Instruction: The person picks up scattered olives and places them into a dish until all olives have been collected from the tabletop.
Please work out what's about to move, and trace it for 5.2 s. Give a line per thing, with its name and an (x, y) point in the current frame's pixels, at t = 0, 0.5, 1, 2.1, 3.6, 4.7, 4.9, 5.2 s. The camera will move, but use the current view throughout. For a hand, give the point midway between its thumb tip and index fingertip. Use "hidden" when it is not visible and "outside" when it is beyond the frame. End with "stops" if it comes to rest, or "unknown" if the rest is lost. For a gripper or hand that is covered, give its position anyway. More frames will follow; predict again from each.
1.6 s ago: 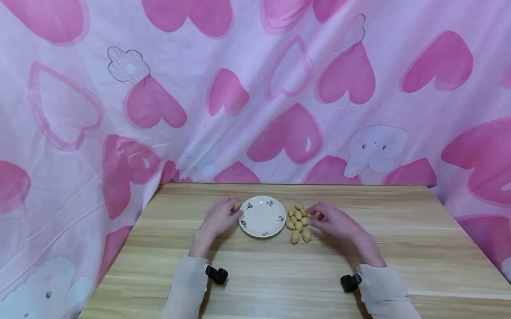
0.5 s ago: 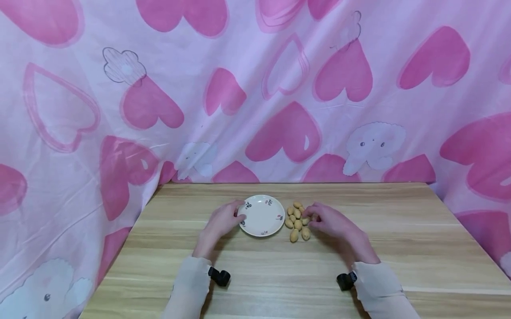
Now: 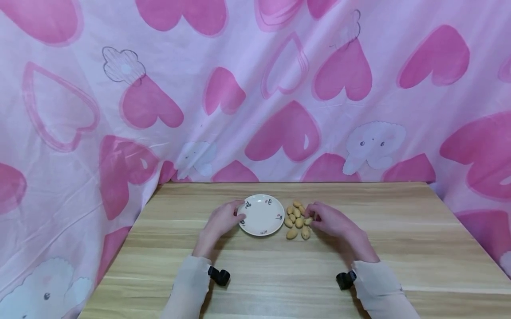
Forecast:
yellow-tan olive: (308, 221) (309, 221) (309, 216) (286, 205) (254, 204) (255, 208) stops
right hand: (311, 223) (312, 222) (310, 219) (287, 208) (255, 206) (261, 205) (267, 205) (275, 204)

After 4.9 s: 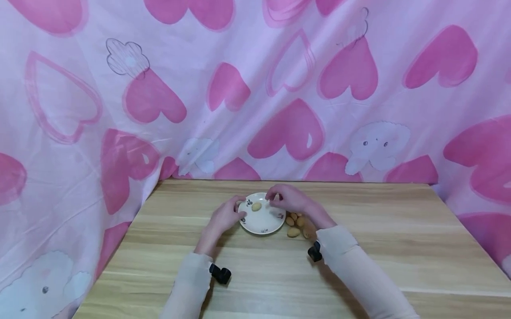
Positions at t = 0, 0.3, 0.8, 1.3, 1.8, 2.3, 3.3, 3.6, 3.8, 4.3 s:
right hand: (269, 203) (276, 202) (287, 204) (294, 205) (301, 206) (303, 207) (306, 211) (304, 209) (302, 208) (296, 207)

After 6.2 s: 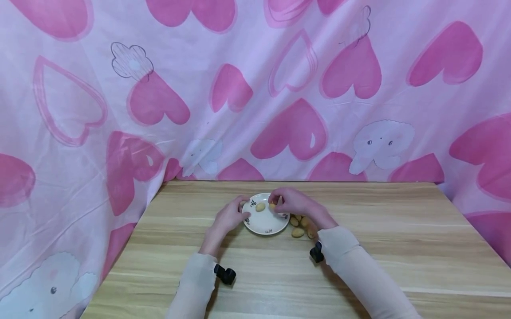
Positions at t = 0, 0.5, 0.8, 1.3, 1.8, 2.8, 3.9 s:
right hand: (273, 208) (268, 210) (269, 211) (273, 209) (282, 208) (296, 208) (303, 203)

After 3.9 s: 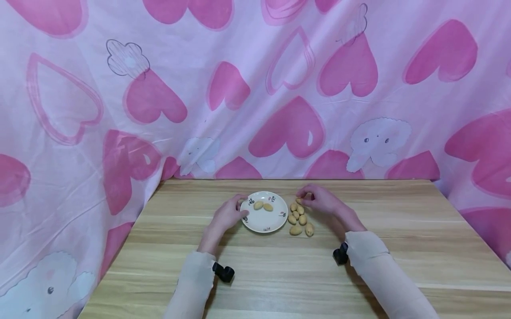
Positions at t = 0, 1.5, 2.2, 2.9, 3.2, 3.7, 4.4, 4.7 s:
yellow-tan olive: (299, 200) (290, 204) (280, 209) (276, 211) stops
right hand: (301, 201) (289, 205) (280, 209) (276, 212) (279, 210) (289, 206) (294, 204) (293, 205)

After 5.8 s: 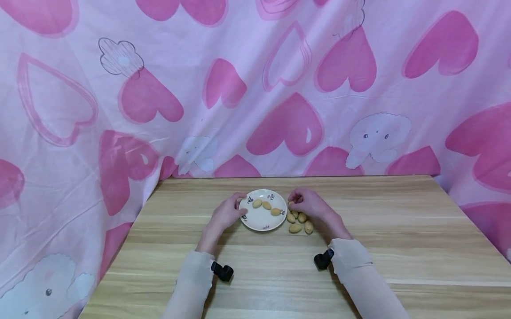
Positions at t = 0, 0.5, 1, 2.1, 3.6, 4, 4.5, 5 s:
yellow-tan olive: (291, 205) (290, 201) (282, 203) (272, 216) stops
right hand: (290, 205) (289, 202) (281, 204) (271, 219) (289, 206) (295, 205) (298, 206) (299, 207)

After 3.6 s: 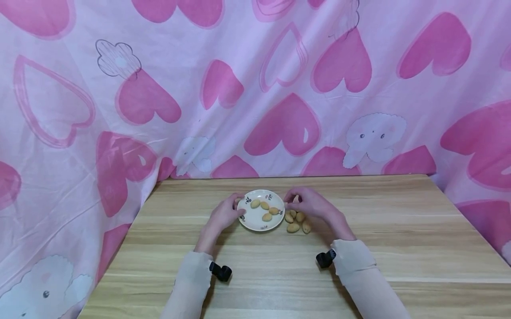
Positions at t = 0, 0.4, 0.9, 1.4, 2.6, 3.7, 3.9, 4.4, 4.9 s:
yellow-tan olive: hidden (298, 209) (298, 209) (297, 206) (292, 200) (268, 208) (265, 208) (259, 210) (259, 212)
right hand: (286, 206) (292, 205) (296, 206) (297, 207) (292, 202) (267, 209) (263, 210) (258, 213) (258, 214)

